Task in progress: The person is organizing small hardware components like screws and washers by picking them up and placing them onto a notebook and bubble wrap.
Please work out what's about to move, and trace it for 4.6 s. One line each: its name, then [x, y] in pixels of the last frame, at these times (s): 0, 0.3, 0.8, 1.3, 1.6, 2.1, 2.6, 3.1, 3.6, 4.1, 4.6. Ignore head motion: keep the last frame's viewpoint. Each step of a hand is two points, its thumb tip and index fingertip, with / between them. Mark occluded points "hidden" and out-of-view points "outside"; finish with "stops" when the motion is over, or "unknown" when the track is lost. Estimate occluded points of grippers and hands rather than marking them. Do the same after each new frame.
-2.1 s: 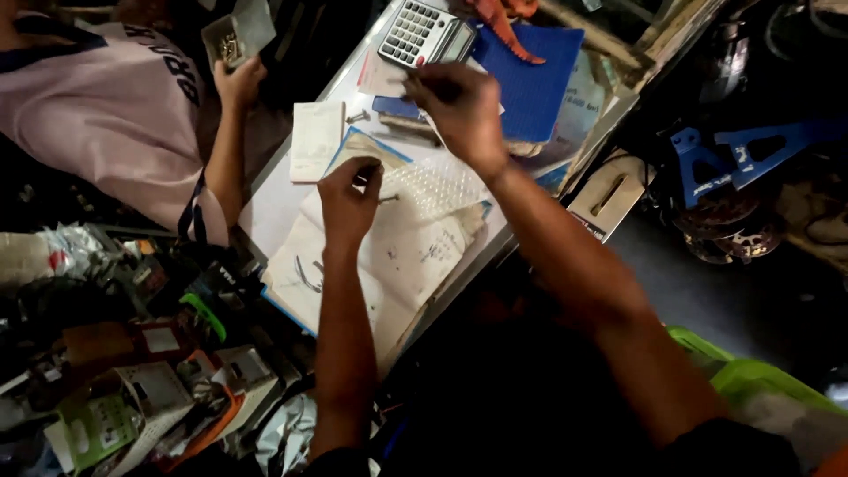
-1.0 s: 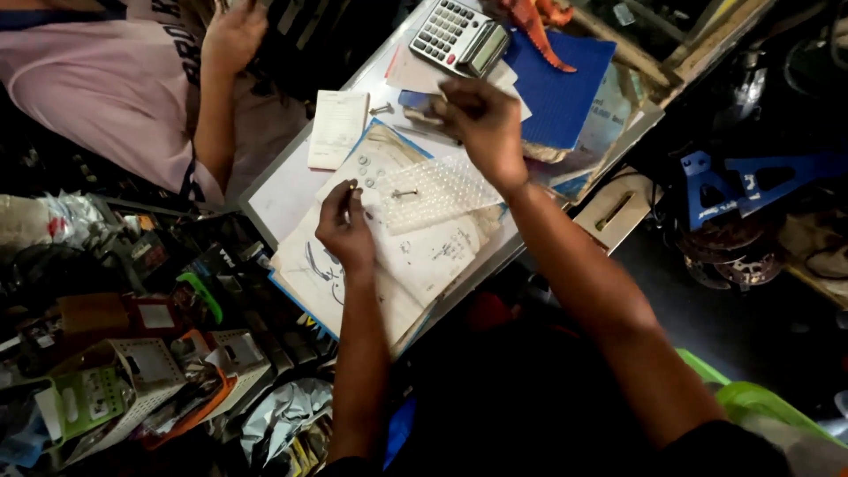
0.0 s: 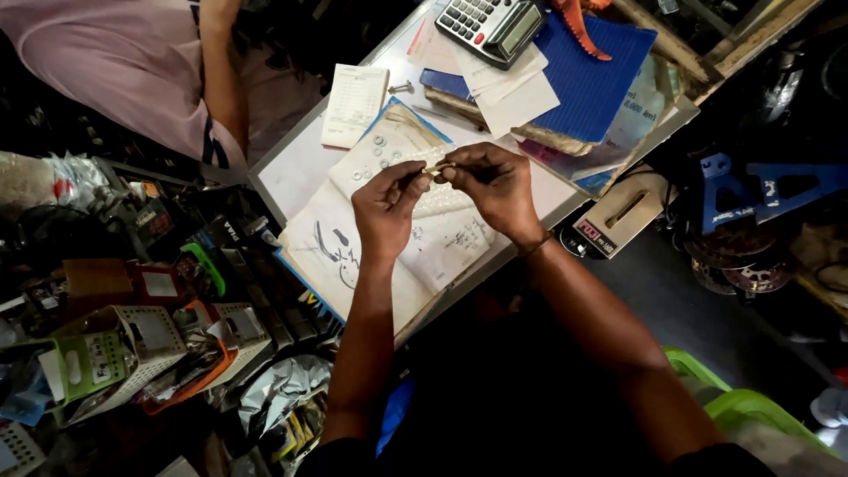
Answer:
brass bolt: [435, 170] [438, 167] [445, 168] [451, 177] [453, 182] [459, 182] [460, 181] [458, 185] [456, 184] stops
small metal nut: [425, 170] [428, 167] [435, 170] [443, 176] [446, 182] [454, 182] [453, 182] [449, 184] [447, 185] stops
left hand: [427, 176]/[422, 166] [426, 172]/[422, 162] [431, 170]/[432, 174] [441, 180]/[441, 179] [448, 186]/[441, 175] [449, 184]/[448, 180] [452, 185]/[452, 176] [454, 187]/[447, 181] [458, 190]/[450, 177] [453, 188]/[452, 195] [451, 190]/[442, 179]
right hand: [440, 170]/[447, 157] [442, 175]/[449, 164] [452, 170]/[452, 166] [458, 177]/[458, 173] [459, 182]/[462, 177] [465, 183]/[466, 180] [463, 184]/[465, 174] [466, 187]/[468, 178] [464, 188]/[464, 179] stops

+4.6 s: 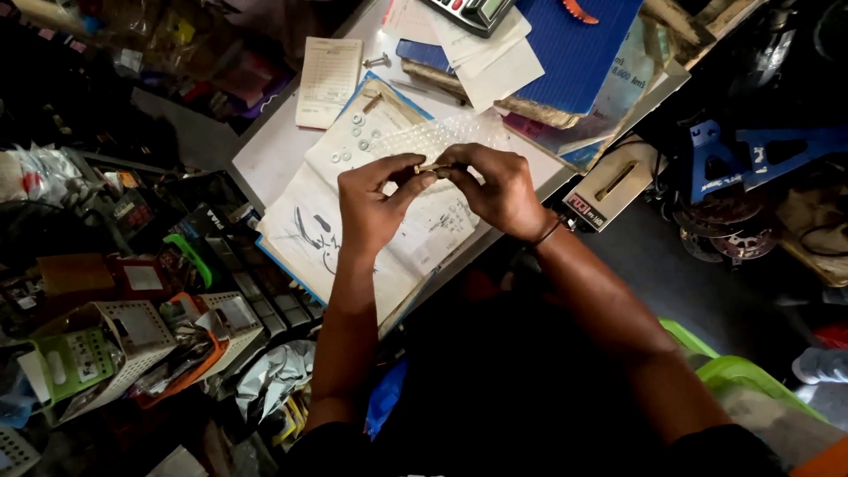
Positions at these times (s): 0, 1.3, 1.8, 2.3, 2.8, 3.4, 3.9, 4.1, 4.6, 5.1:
brass bolt: [432, 167] [436, 194] [432, 214] [424, 219] [429, 222] [420, 218] [425, 216] [425, 215] [424, 219] [416, 213]
small metal nut: [423, 167] [431, 195] [421, 214] [410, 219] [412, 223] [411, 219] [416, 217] [414, 215] [413, 220] [406, 214]
left hand: [431, 170]/[421, 158] [427, 199]/[427, 190] [420, 216]/[418, 207] [412, 223]/[412, 216] [418, 227]/[413, 218] [416, 223]/[407, 207] [424, 226]/[415, 212] [418, 221]/[415, 209] [415, 222]/[415, 212] [411, 219]/[395, 187]
right hand: [443, 168]/[443, 162] [440, 194]/[437, 191] [438, 213]/[436, 207] [435, 209]/[435, 222] [442, 205]/[449, 243] [426, 215]/[424, 216] [428, 211]/[428, 211] [432, 205]/[432, 215] [432, 211]/[433, 220] [420, 203]/[421, 211]

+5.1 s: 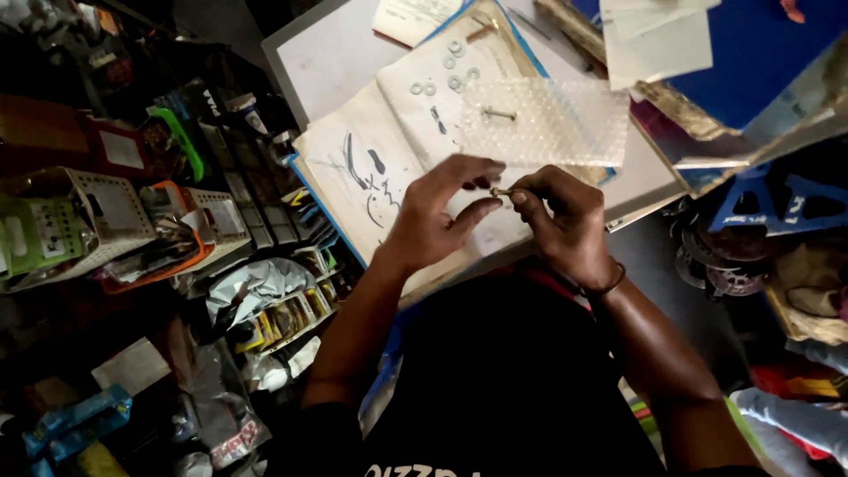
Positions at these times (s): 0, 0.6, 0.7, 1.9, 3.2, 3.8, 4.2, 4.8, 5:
brass bolt: [504, 192] [485, 153] [485, 143] [494, 49] [480, 93] stops
brass bolt: [481, 32] [481, 32] [481, 32] [481, 32] [481, 32] [465, 52] [468, 59] [473, 63] [477, 63]
small metal nut: [494, 192] hidden hidden [483, 43] hidden [453, 44] [462, 56] [468, 58] [469, 60]
left hand: [505, 202]/[505, 162] [470, 143]/[470, 151] [468, 129]/[468, 139] [493, 57]/[492, 25] [424, 75]/[418, 56] [457, 51]/[452, 30] [462, 59]/[463, 46] [469, 67]/[473, 47] [468, 58]/[481, 51]
right hand: [515, 185]/[513, 193] [492, 148]/[489, 154] [491, 139]/[489, 141] [502, 46]/[505, 47] [497, 58]/[491, 38] [474, 57]/[473, 49] [479, 57]/[474, 54] [482, 57]/[477, 57] [487, 57]/[482, 72]

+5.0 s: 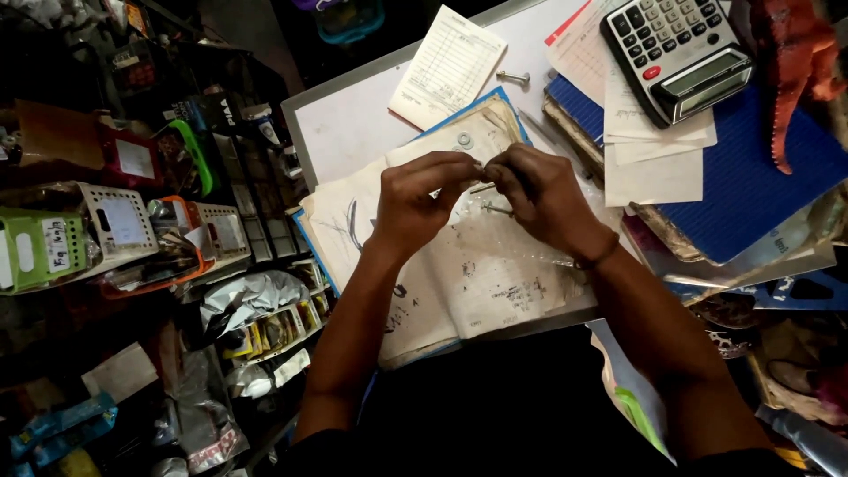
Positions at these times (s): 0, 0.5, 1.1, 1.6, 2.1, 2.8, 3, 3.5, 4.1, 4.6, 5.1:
brass bolt: [482, 170] [482, 171] [484, 171] [486, 172] [506, 156] [519, 150] [523, 148] [506, 155] [510, 170] [488, 216] [459, 259]
left hand: [474, 172]/[485, 172] [478, 172]/[476, 164] [482, 196]/[475, 149] [490, 182]/[481, 166] [492, 86]/[487, 78] [517, 50]/[516, 52] [534, 46]/[535, 45] [451, 130]/[450, 124] [435, 192]/[439, 186] [426, 196]/[434, 185] [447, 266]/[450, 251]
right hand: [493, 164]/[487, 174] [495, 165]/[490, 177] [495, 163]/[491, 174] [501, 161]/[496, 173] [518, 157]/[514, 158] [534, 152]/[536, 146] [533, 152]/[534, 137] [513, 167]/[506, 150] [517, 181]/[517, 167] [497, 233]/[501, 218] [466, 273]/[469, 253]

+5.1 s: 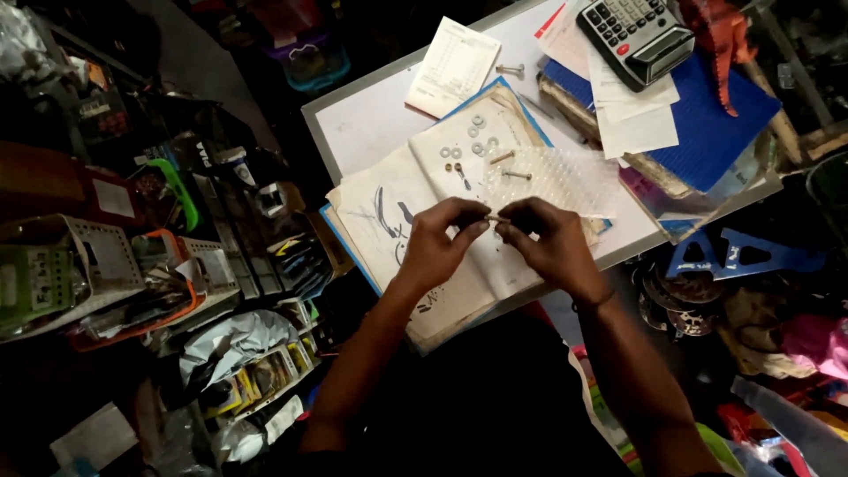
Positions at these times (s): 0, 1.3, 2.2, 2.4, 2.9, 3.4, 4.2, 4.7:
silver bolt: [517, 175] [517, 175] [537, 184] [524, 191] [508, 204] [515, 211] [512, 206] [506, 205]
left hand: [487, 223]/[488, 208] [481, 206]/[479, 197] [538, 178]/[547, 161] [523, 186]/[523, 175] [506, 200]/[503, 187] [510, 210]/[511, 199] [497, 209]/[495, 218] [500, 214]/[498, 199]
right hand: [502, 229]/[502, 211] [521, 221]/[520, 215] [550, 188]/[538, 175] [528, 194]/[522, 187] [510, 204]/[517, 196] [517, 213]/[522, 206] [518, 208]/[523, 200] [514, 204]/[522, 198]

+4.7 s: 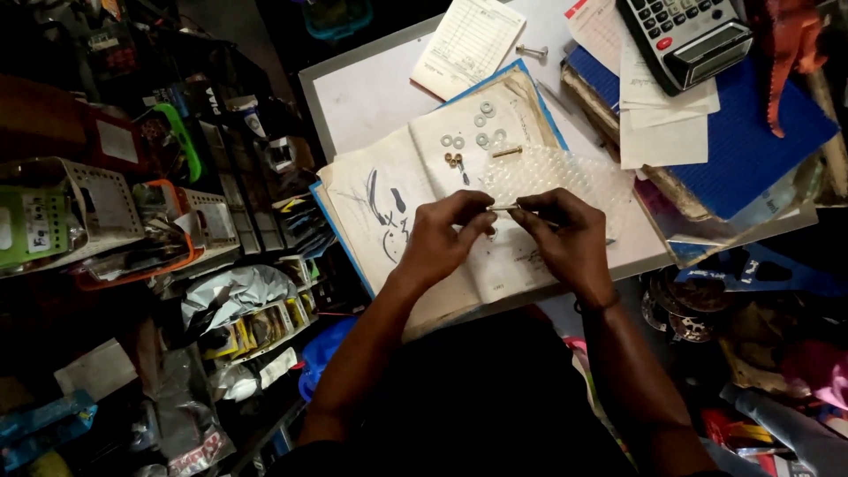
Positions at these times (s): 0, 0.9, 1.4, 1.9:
silver bolt: [502, 208] [514, 185] stops
left hand: [493, 219]/[494, 201] [471, 178]/[467, 165] [506, 188]/[502, 184] [430, 187]/[431, 182]
right hand: [511, 208]/[521, 202] [528, 190]/[533, 168] [558, 191]/[548, 160] [555, 196]/[559, 156]

